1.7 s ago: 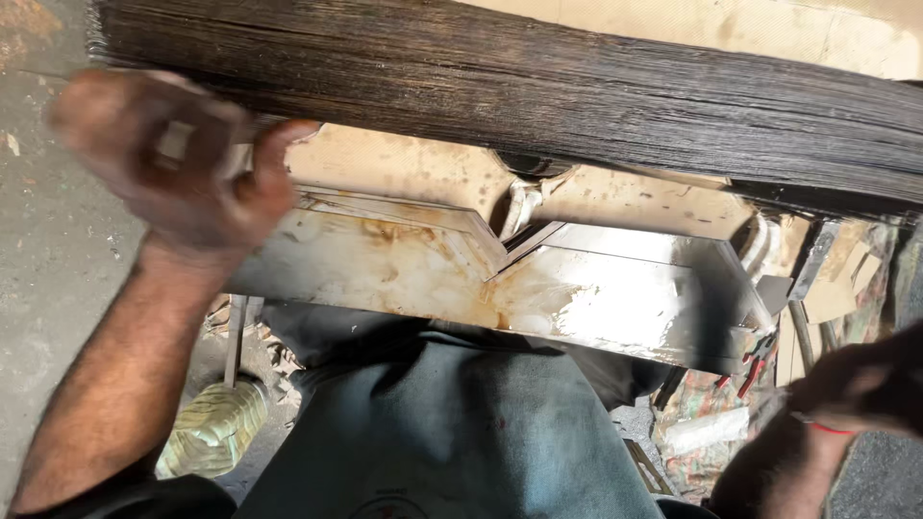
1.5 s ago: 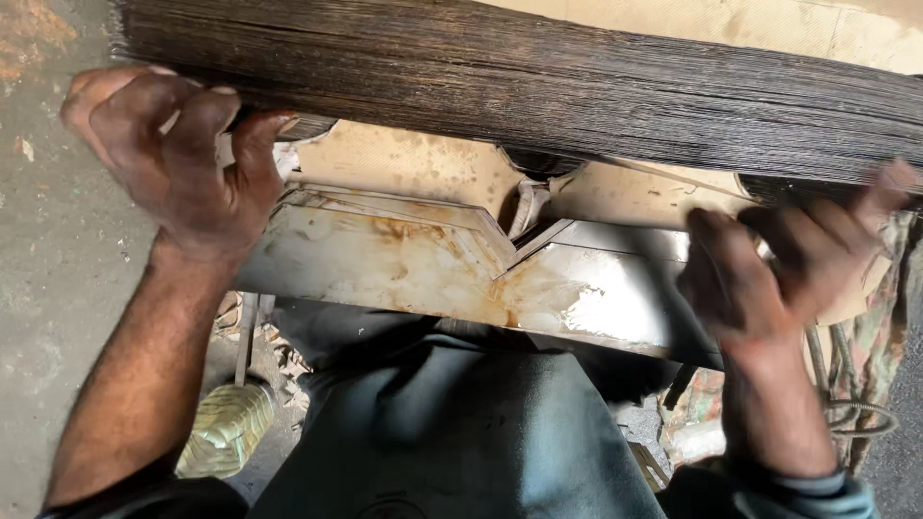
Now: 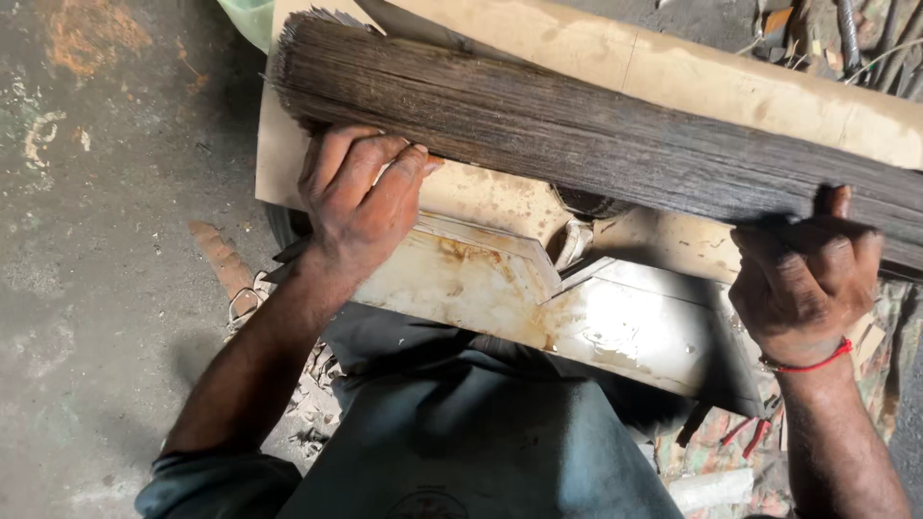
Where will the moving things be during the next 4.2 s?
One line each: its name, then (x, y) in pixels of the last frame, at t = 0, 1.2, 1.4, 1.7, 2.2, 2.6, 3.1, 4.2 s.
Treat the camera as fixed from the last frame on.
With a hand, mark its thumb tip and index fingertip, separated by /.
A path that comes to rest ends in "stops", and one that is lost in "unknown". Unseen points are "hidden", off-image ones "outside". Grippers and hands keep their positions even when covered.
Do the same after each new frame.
notched steel lamination sheet: (537, 320) (534, 330) (535, 341) (515, 270) (702, 241) (769, 247) (830, 260) (846, 267)
left hand: (436, 162)/(419, 154) (498, 345)/(532, 292) (490, 349)/(526, 297) (455, 273)/(495, 245) (679, 234)/(690, 236) (756, 235)/(751, 234) (807, 253)/(803, 245) (824, 271)/(830, 256)
right hand: (768, 234)/(739, 239) (557, 368)/(557, 292) (564, 371)/(566, 307) (722, 385)/(724, 350) (823, 275)/(906, 301) (814, 281)/(843, 296) (802, 289)/(851, 299) (818, 289)/(827, 291)

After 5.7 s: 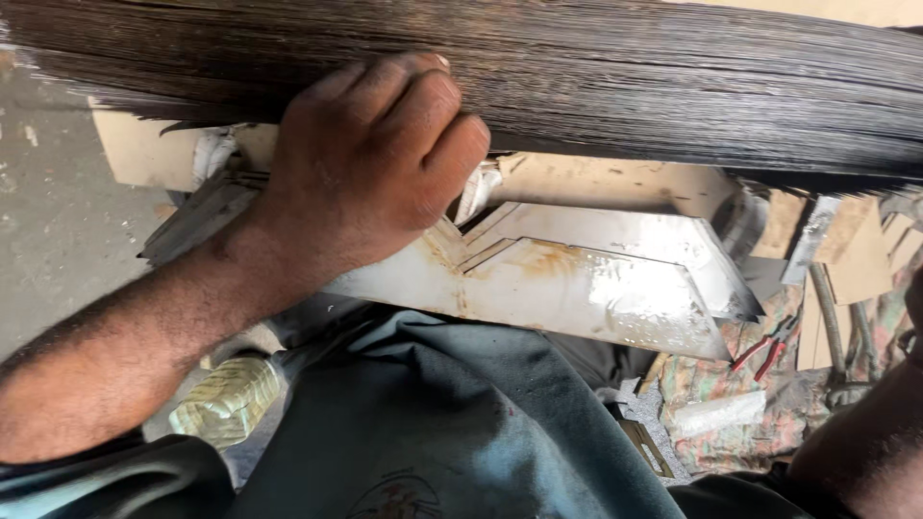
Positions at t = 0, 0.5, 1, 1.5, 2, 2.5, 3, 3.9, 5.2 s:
notched steel lamination sheet: (498, 150) (478, 163) (483, 177) (478, 194) (480, 205) (487, 156) (485, 150) (460, 126) (451, 157)
left hand: (448, 107)/(440, 142) (420, 116)/(422, 144) (430, 126)/(426, 142) (423, 142)/(417, 154) (412, 154)/(411, 161) (433, 132)/(441, 111) (421, 119)/(447, 94) (401, 105)/(416, 116) (369, 136)/(356, 151)
right hand: (854, 224)/(858, 212) (805, 257)/(807, 240) (795, 307)/(795, 285) (678, 277)/(665, 237) (671, 272)/(654, 243) (625, 256)/(595, 215) (618, 246)/(587, 200) (803, 249)/(841, 221) (730, 205)/(761, 192)

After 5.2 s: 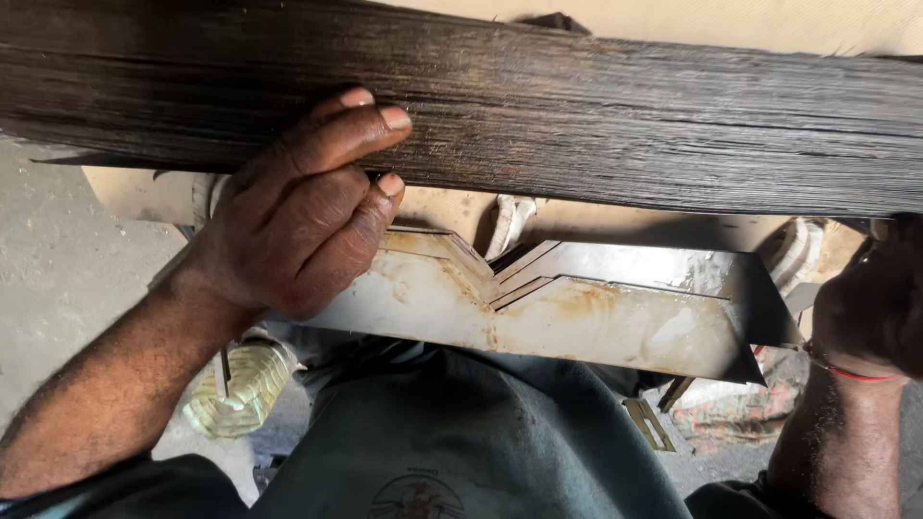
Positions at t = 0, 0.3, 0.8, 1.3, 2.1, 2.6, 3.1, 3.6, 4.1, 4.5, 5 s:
notched steel lamination sheet: (490, 329) (490, 329) (490, 329) (490, 329) (490, 329) (489, 318) (381, 243) (317, 193) (233, 186) (232, 194) (229, 195)
left hand: (396, 181)/(382, 198) (388, 186)/(368, 203) (381, 155)/(370, 171) (385, 158)/(380, 166) (397, 134)/(405, 141) (455, 324)/(503, 259) (229, 254)/(229, 236) (154, 219)/(61, 182) (212, 248)/(37, 139) (214, 232)/(48, 134) (197, 214)/(70, 133)
right hand: (783, 236)/(824, 229) (771, 230)/(812, 229) (790, 200)/(841, 208) (749, 187)/(800, 211) (636, 261)/(688, 266) (545, 344)/(532, 279) (667, 296)/(631, 251) (388, 234)/(350, 183) (303, 195)/(249, 144) (321, 216)/(263, 160) (319, 224)/(254, 163)

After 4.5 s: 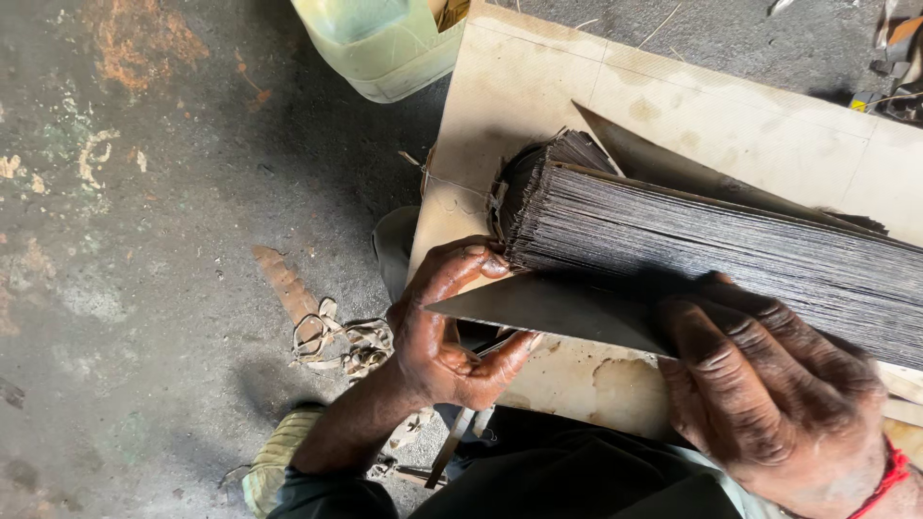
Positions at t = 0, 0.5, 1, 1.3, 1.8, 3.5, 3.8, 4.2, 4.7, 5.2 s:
notched steel lamination sheet: (656, 329) (652, 329) (642, 325) (633, 306) (734, 338) (890, 368) (763, 352) (751, 362) (729, 364) (803, 357)
left hand: (528, 335)/(477, 250) (517, 317)/(482, 249) (510, 301)/(479, 242) (491, 289)/(465, 230) (430, 267)/(438, 236) (796, 307)/(800, 338) (834, 335)/(815, 355) (855, 352)/(816, 360) (855, 355)/(819, 364) (830, 334)/(817, 349)
right hand: (679, 347)/(676, 303) (676, 354)/(671, 305) (668, 337)/(656, 300) (655, 320)/(645, 270) (842, 359)/(884, 355) outside (913, 466)/outside (837, 440)/(856, 412) (834, 430)/(840, 396) (882, 451)/(855, 394)

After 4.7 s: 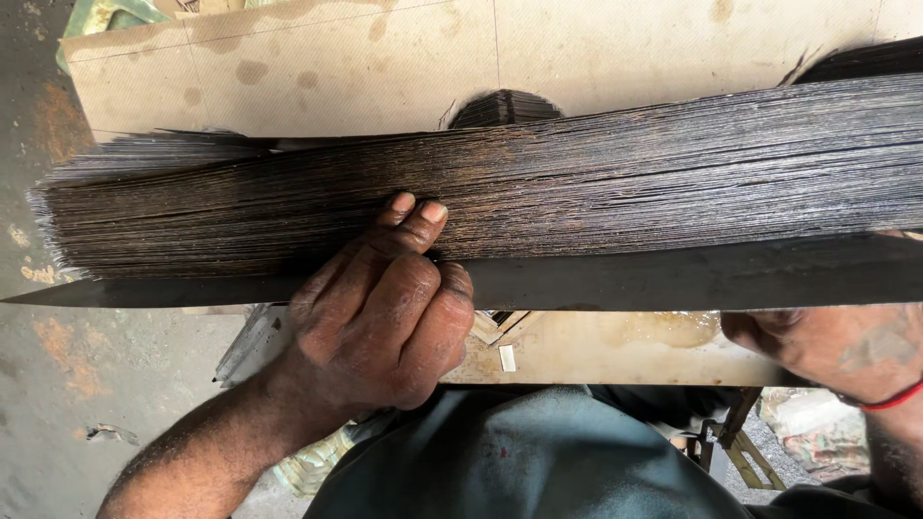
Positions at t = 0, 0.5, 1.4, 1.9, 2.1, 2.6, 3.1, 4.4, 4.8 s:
notched steel lamination sheet: (498, 285) (497, 267) (471, 248) (464, 239) (467, 240) (474, 241) hidden hidden hidden
notched steel sheet with white sticker: (505, 358) (505, 358) (505, 358) (505, 358) (505, 358) (505, 358) (505, 358) (506, 354) (509, 379)
left hand: (441, 264)/(436, 280) (443, 244)/(448, 262) (207, 251)/(123, 267) (273, 258)/(222, 266) (279, 261)/(243, 269) (302, 251)/(250, 254) (301, 245)/(251, 249) (463, 345)/(484, 302) (460, 380)/(487, 354)
right hand: (727, 312)/(725, 272) (692, 334)/(624, 281) (890, 311)/(917, 303) (720, 222)/(724, 239) (733, 216)/(735, 220) (778, 225)/(757, 236) (774, 224)/(764, 224) (538, 368)/(519, 320) (547, 391)/(508, 396)

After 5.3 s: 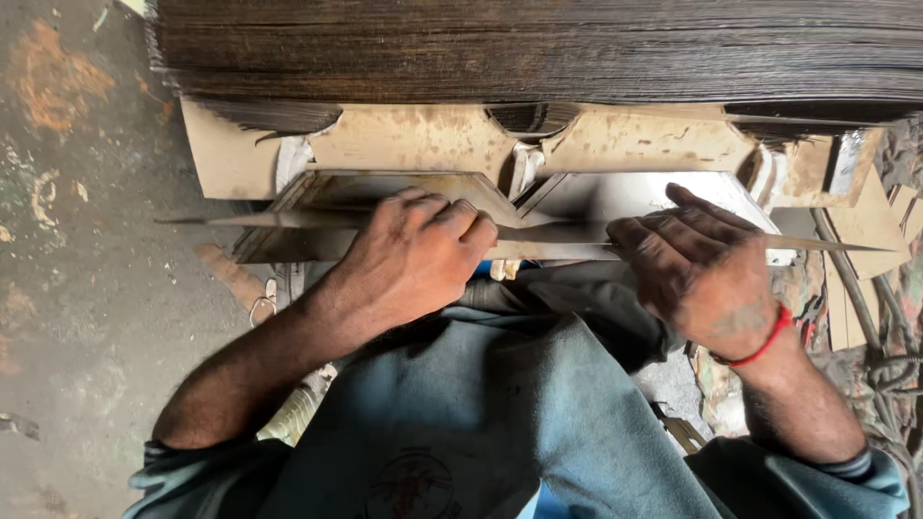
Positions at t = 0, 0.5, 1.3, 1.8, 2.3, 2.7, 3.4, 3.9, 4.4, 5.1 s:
notched steel sheet with white sticker: (526, 235) (507, 245) (495, 156) (489, 200) (473, 207) (502, 203) (573, 169) (601, 177) (661, 154) (704, 146)
left hand: (458, 249)/(460, 235) (460, 257)/(463, 244) (411, 151)/(436, 134) (455, 229)/(476, 214) (453, 226)/(475, 215) (460, 209)/(538, 149) (498, 175)/(532, 157) (521, 197)/(534, 186) (605, 163)/(619, 155) (703, 167)/(688, 153)
right hand: (609, 271)/(621, 224) (579, 257)/(583, 243) (710, 249)/(733, 202) (705, 248)/(787, 226) (686, 253)/(713, 226) (665, 258)/(667, 251) (768, 258)/(791, 228) (807, 252)/(789, 246) (848, 201)/(814, 197) (805, 162)/(825, 162)

